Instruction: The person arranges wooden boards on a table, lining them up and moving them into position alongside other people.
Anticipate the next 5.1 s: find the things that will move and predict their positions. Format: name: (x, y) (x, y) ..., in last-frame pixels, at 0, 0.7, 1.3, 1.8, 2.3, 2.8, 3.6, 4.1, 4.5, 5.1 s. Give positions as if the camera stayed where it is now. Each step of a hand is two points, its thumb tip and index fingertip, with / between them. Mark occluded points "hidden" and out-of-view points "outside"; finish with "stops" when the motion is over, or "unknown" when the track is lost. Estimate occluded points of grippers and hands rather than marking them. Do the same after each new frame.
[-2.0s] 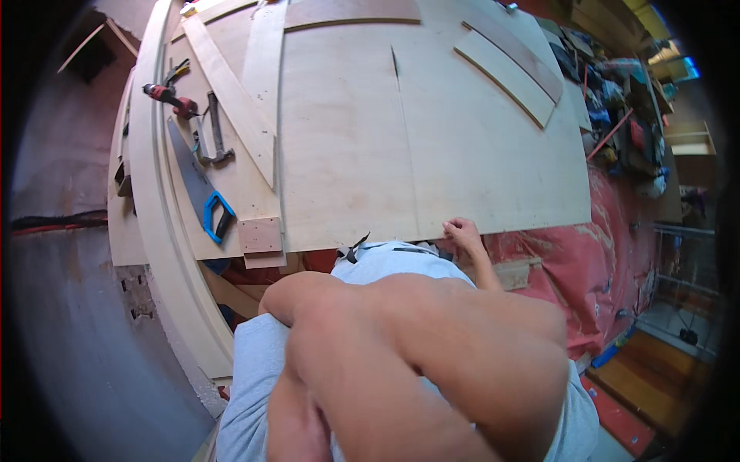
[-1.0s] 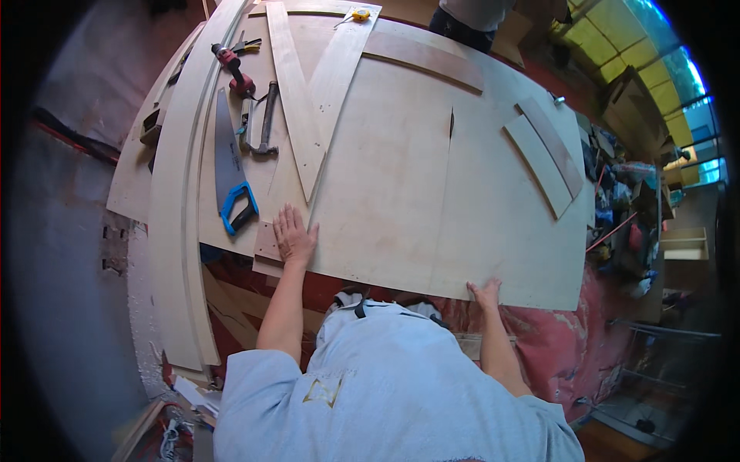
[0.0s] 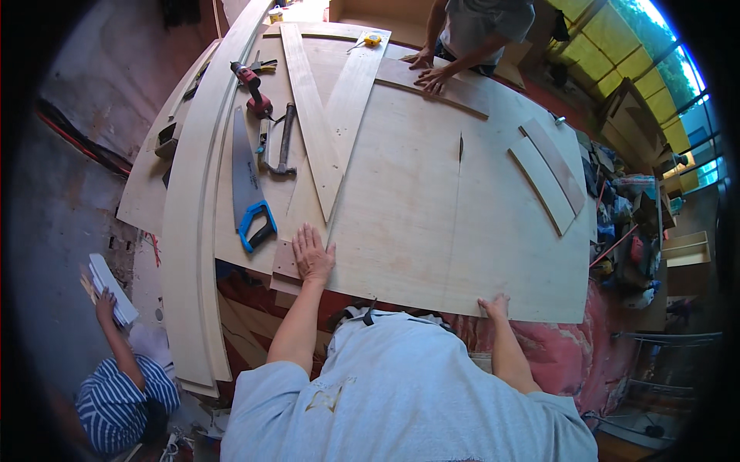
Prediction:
reddish-brown plywood board: (432, 88) (432, 88) (432, 88) (432, 88) (432, 88) (431, 137) (431, 196) (433, 272) (429, 281) (431, 284)
small reddish-brown plywood offcut: hidden hidden hidden hidden hidden (463, 169) (466, 257) (460, 333) hidden hidden
left hand: (333, 245)/(312, 227) (330, 246)/(310, 227) (329, 248)/(310, 230) (321, 251)/(305, 234) (381, 149)/(376, 140) (375, 129)/(368, 115) (368, 191)/(362, 172) (387, 248)/(380, 230) (391, 261)/(382, 244) (354, 289)/(339, 276)
right hand: (479, 301)/(500, 295) (477, 302)/(498, 296) (477, 304)/(500, 295) (475, 306)/(498, 298) (487, 188)/(492, 186) (470, 151)/(478, 146) (474, 239)/(485, 230) (480, 340)/(467, 343) (474, 338)/(464, 340) (454, 304)/(466, 305)

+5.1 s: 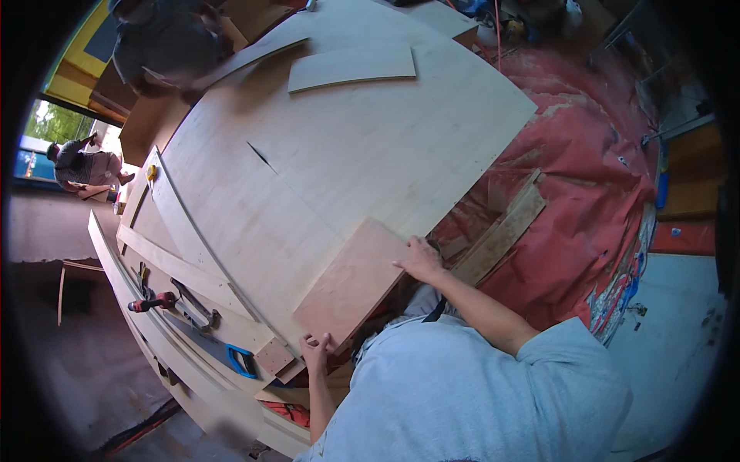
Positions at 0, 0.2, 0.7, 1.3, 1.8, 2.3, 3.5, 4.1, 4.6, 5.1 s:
reddish-brown plywood board: (351, 283) (390, 245) (424, 127) stops
left hand: (326, 332)/(313, 332) (353, 300)/(334, 293) (396, 179)/(396, 178) (318, 309)/(309, 306) (341, 306)/(309, 295) (338, 304)/(311, 297) (327, 299)/(321, 304) (327, 299)/(323, 302) (325, 297)/(322, 302) (241, 241)/(238, 240)
right hand: (397, 261)/(411, 243) (445, 230)/(454, 218) (465, 133)/(468, 128) (438, 197)/(450, 177) (436, 200)/(454, 175) (438, 205)/(457, 178) (435, 208)/(455, 181) (437, 207)/(456, 180) (437, 207)/(458, 180) (379, 167)/(392, 166)

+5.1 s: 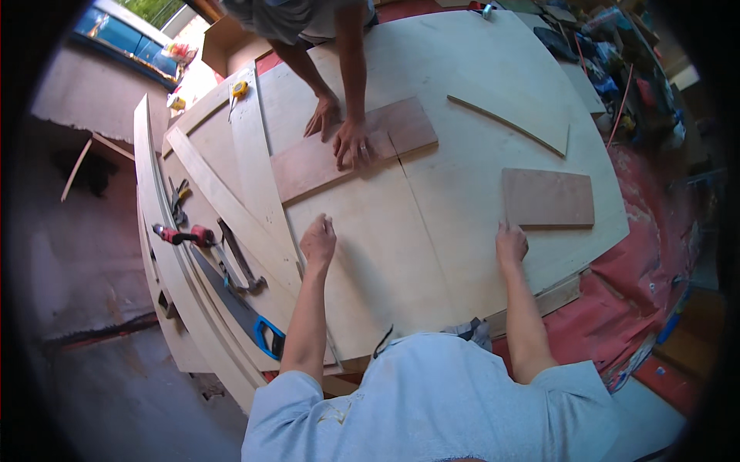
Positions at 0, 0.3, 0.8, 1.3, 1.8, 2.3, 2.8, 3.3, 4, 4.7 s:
reddish-brown plywood board with knot: (347, 151) (346, 155) (344, 160) (347, 173) (363, 223) (401, 305) (419, 322) (434, 314) (573, 236) (554, 199)
small reddish-brown plywood offcut: hidden (414, 132) (410, 143) (420, 155) (455, 225) (518, 301) hidden hidden hidden hidden
left hand: (330, 220)/(324, 216) (313, 163)/(299, 156) (316, 165)/(299, 159) (322, 179)/(304, 171) (339, 225)/(320, 215) (369, 289)/(351, 276) (377, 313)/(362, 307) (355, 313)/(338, 319) (503, 223)/(487, 210) (423, 171)/(393, 146)
right hand: (501, 221)/(509, 223) (444, 150)/(448, 143) (412, 131)/(426, 115) (418, 142)/(433, 126) (458, 215)/(474, 196) (531, 296)/(532, 307) (512, 312)/(513, 306) (470, 304)/(479, 292) (588, 245)/(603, 240) (525, 116)/(535, 92)

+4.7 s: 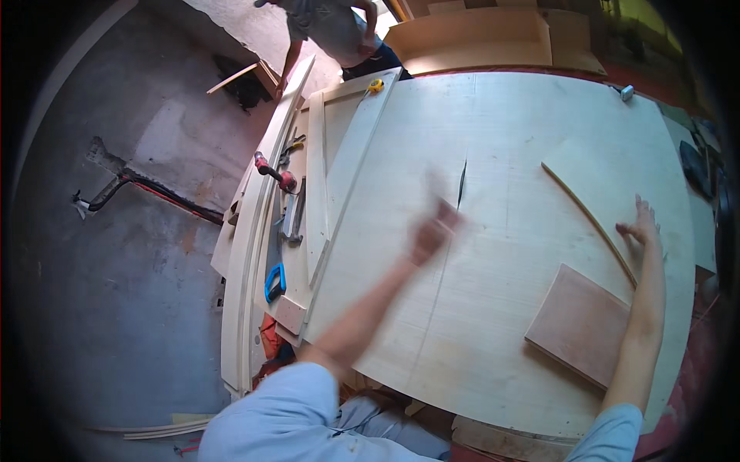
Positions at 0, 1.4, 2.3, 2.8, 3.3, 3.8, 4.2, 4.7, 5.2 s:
pale plywood board: (599, 208) (406, 267) (454, 156) (459, 136) (434, 135) (430, 137) (420, 143) stops
left hand: (463, 223)/(438, 181) (381, 298)/(393, 282) (391, 191)/(404, 192) (411, 142)/(410, 141) (434, 116)/(426, 107) (435, 119)/(426, 109) (410, 168)/(405, 155) (369, 317)/(368, 296) (372, 316)/(370, 295)
right hand: (626, 229)/(648, 204) (423, 273)/(437, 263) (536, 176)/(531, 183) (516, 121)/(522, 127) (499, 120)/(504, 116) (548, 199)/(555, 196) (469, 370)/(487, 361) (498, 371)/(519, 364) (507, 371)/(528, 364)

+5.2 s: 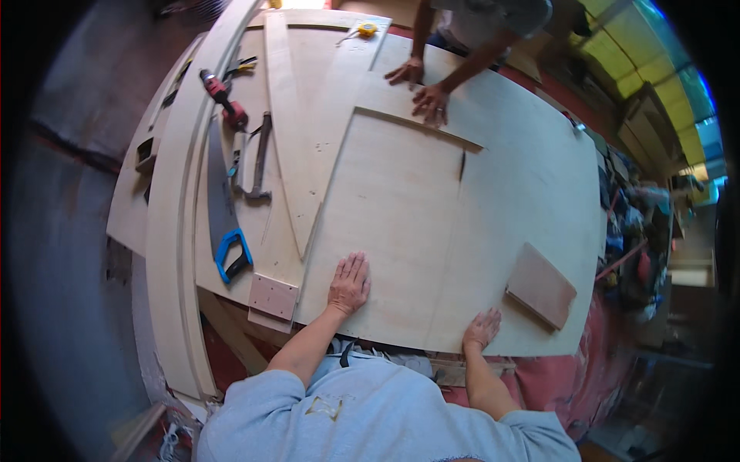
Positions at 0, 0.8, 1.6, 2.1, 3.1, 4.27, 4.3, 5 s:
pale plywood board: (422, 117) (422, 117) (409, 158) (396, 179) (377, 303) (523, 307) (528, 304) (533, 286)
small pale plywood offcut: hidden hidden (468, 173) (466, 188) (467, 370) hidden hidden hidden
left hand: (367, 281)/(365, 260) (362, 279)/(361, 257) (375, 145)/(367, 131) (365, 162)/(349, 145) (353, 259)/(355, 231) (482, 278)/(467, 267) (497, 274)/(483, 262) (515, 273)/(507, 264)
right hand: (481, 315)/(496, 308) (478, 313)/(494, 307) (480, 223)/(487, 219) (465, 191)/(473, 186) (442, 380)/(461, 383) (547, 331)/(553, 332) (557, 325)/(563, 326) (558, 305)/(558, 306)

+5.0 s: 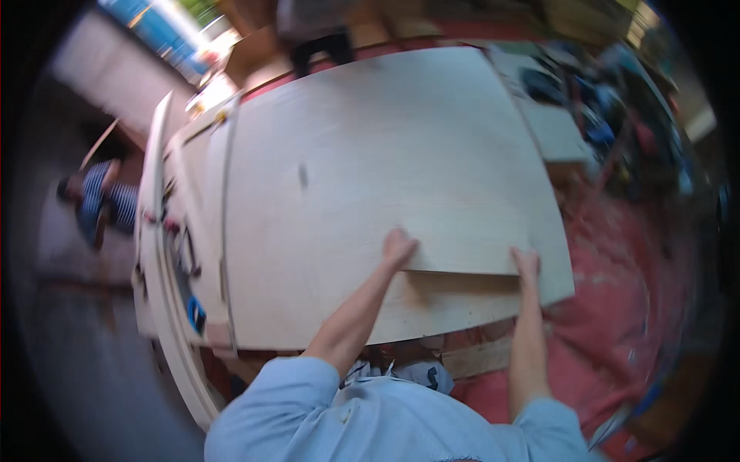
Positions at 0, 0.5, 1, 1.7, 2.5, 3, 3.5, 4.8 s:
pale plywood board: (465, 243) (493, 221) (487, 227) (493, 232) (468, 255) (473, 267) (471, 275) (463, 274)
left hand: (414, 243)/(406, 237) (450, 233)/(439, 208) (443, 266)/(439, 254) (336, 331)/(338, 330) (421, 245)/(405, 232) (420, 286)/(401, 278) (419, 302)/(405, 291) (406, 286)/(402, 275)
right hand: (514, 249)/(518, 249) (544, 235)/(548, 239) (542, 232)/(549, 235) (536, 236)/(546, 239) (506, 285)/(513, 284) (516, 283)/(522, 278) (523, 278)/(534, 272) (505, 283)/(519, 281)

